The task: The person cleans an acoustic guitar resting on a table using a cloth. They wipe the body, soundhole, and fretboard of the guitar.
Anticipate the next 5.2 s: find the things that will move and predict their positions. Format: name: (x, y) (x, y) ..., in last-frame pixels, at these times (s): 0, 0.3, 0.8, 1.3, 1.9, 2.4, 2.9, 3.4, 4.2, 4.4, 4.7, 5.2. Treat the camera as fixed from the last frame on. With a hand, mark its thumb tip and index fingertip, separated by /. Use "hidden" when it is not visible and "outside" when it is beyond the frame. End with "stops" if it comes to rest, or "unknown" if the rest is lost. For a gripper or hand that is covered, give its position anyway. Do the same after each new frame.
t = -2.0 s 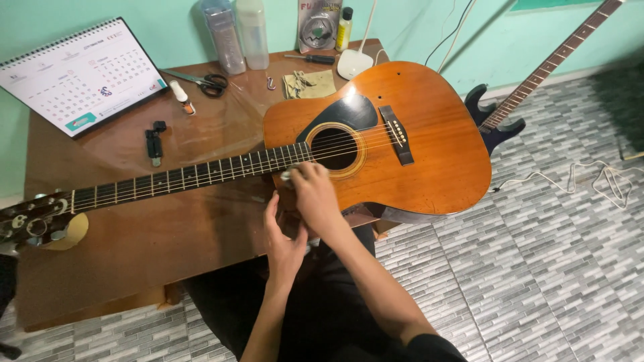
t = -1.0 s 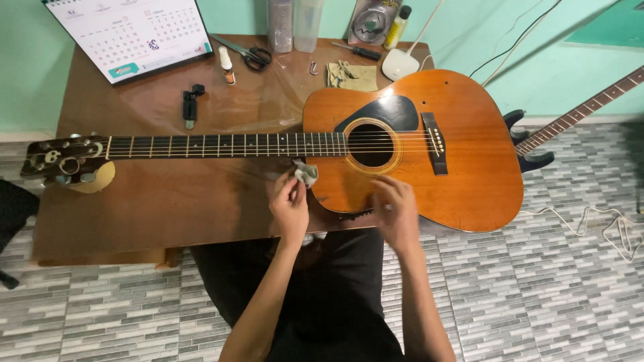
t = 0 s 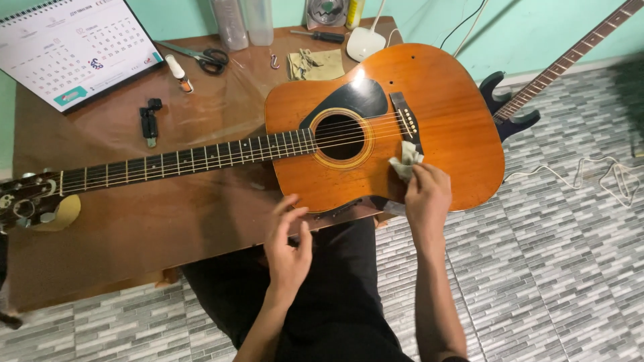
light grey cleaning cloth: (406, 161) (378, 141) (307, 174) (356, 167) (297, 197) (424, 153) (393, 84) (430, 65) (428, 48) (457, 68) (483, 115) (494, 167)
left hand: (305, 223)/(307, 208) (309, 225)/(310, 218) (278, 229)/(282, 225) (294, 224)/(284, 211) (282, 213)/(278, 206) (316, 214)/(313, 213) (317, 213)/(314, 212) (316, 215)/(312, 215) (323, 214)/(310, 214) stops
right hand: (415, 174)/(414, 170) (375, 156)/(381, 156) (306, 195)/(309, 188) (366, 179)/(364, 173) (297, 208)/(301, 198) (432, 185)/(427, 160) (407, 87)/(402, 94) (441, 71)/(428, 66) (443, 55)/(433, 55) (471, 74)/(464, 80) (495, 125)/(489, 130) (504, 180)/(493, 176)

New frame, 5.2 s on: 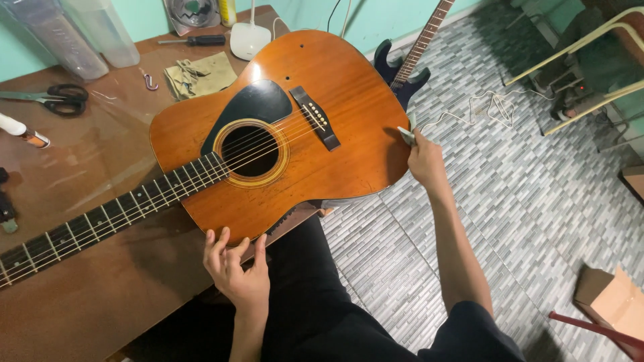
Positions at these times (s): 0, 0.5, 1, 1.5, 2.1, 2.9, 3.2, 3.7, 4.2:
light grey cleaning cloth: (408, 135) (391, 179) (257, 213) (338, 161) (238, 221) (233, 206) (229, 216) (268, 191) (334, 170)
left hand: (263, 235)/(247, 241) (263, 237)/(249, 241) (236, 251)/(231, 246) (251, 254)/(246, 247) (218, 221)/(194, 215) (226, 239)/(212, 247) (243, 262)/(222, 261) (205, 274)/(202, 277) (238, 257)/(218, 246)
right hand: (419, 144)/(409, 142) (375, 197)/(396, 180) (254, 245)/(244, 220) (323, 176)/(326, 155) (258, 196)/(263, 177) (289, 198)/(285, 198) (246, 224)/(236, 208) (233, 212)/(254, 177) (311, 187)/(329, 157)

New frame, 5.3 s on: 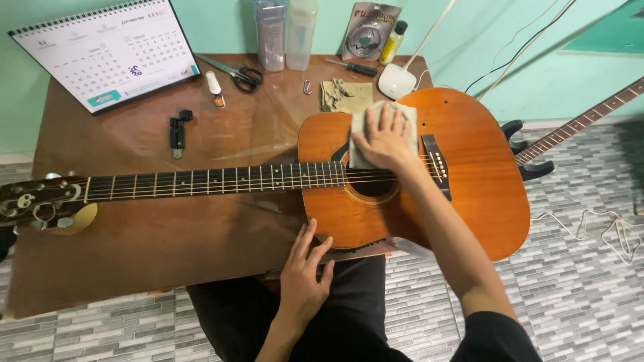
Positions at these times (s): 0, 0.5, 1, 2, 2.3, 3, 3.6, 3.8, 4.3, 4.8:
light grey cleaning cloth: (383, 135) (317, 135) (382, 118) (304, 136) (317, 138) (378, 128) (298, 147) (305, 142) (399, 113) (462, 115)
left hand: (331, 260)/(332, 238) (334, 265)/(331, 241) (333, 269)/(331, 239) (307, 194)/(280, 161) (308, 194)/(281, 161) (307, 193)/(279, 161) (306, 193)/(278, 162) (306, 193)/(279, 163) stops
right hand: (352, 131)/(370, 105) (282, 147)/(281, 124) (359, 118)/(363, 116) (285, 145)/(282, 136) (304, 132)/(300, 115) (363, 111)/(367, 116) (283, 145)/(280, 134) (279, 136)/(278, 125) (380, 100)/(385, 94) (457, 115)/(467, 102)

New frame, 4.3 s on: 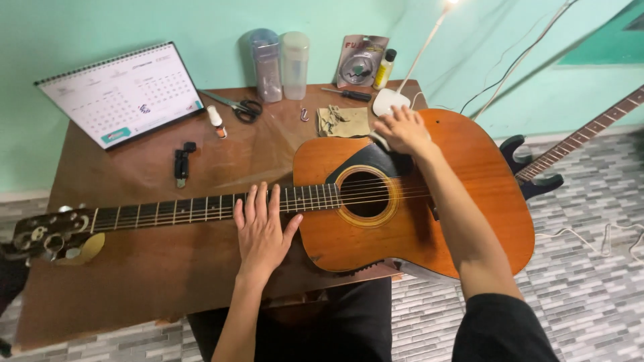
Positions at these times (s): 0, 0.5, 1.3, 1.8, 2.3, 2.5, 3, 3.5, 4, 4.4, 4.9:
light grey cleaning cloth: (392, 136) (456, 135) (457, 216) (438, 141) (424, 135) (389, 153) (379, 151) (327, 157) (302, 169) (397, 149) (462, 138)
right hand: (373, 124)/(378, 118) (450, 135)/(460, 122) (454, 219)/(451, 196) (426, 142)/(429, 127) (403, 134)/(415, 117) (365, 142)/(372, 125) (359, 142)/(370, 139) (313, 154)/(328, 139) (282, 163)/(291, 154) (374, 137)/(379, 121) (455, 137)/(469, 124)

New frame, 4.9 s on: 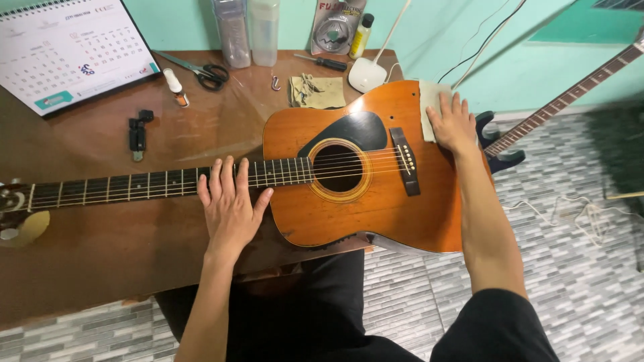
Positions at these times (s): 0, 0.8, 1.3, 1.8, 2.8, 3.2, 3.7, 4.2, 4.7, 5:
light grey cleaning cloth: (435, 109) (333, 207) (317, 215) (306, 208) (304, 212) (301, 220) (339, 205) (404, 213) (272, 219) (372, 212)
left hand: (271, 190)/(244, 161) (260, 240)/(250, 225) (242, 224)/(229, 200) (276, 208)/(279, 186) (275, 273)/(278, 268) (281, 289)/(268, 261) (299, 297)/(285, 262) (312, 285)/(301, 255) (276, 287)/(257, 264) (311, 271)/(306, 248)
right hand: (428, 107)/(441, 94) (307, 227)/(335, 201) (300, 233)/(315, 201) (279, 231)/(287, 199) (280, 227)/(300, 198) (290, 241)/(301, 208) (312, 217)/(335, 195) (381, 221)/(408, 204) (242, 240)/(257, 213) (354, 223)/(377, 201)

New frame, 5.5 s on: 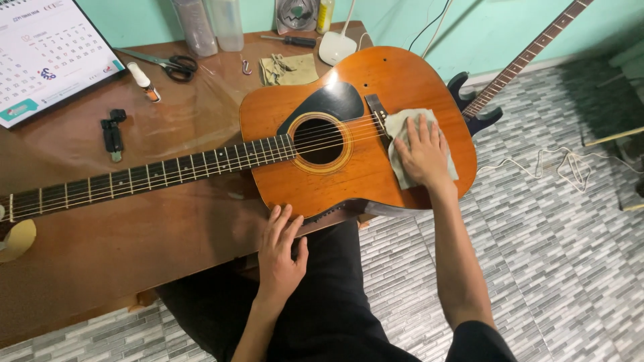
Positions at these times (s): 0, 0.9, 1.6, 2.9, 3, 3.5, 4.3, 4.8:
light grey cleaning cloth: (419, 147) (311, 96) (332, 91) (363, 75) (377, 70) (349, 91) (334, 180) (385, 178)
left hand: (304, 237)/(302, 216) (298, 232)/(302, 219) (294, 233)/(299, 221) (295, 235)/(298, 221) (295, 235)/(297, 221) (292, 237)/(296, 221) (263, 250)/(266, 249) (281, 232)/(277, 215)
right hand: (394, 140)/(409, 120) (271, 80)/(284, 61) (301, 81)/(304, 72) (336, 61)/(344, 45) (354, 52)/(365, 39) (322, 81)/(324, 60) (313, 197)/(331, 169) (371, 186)/(382, 162)

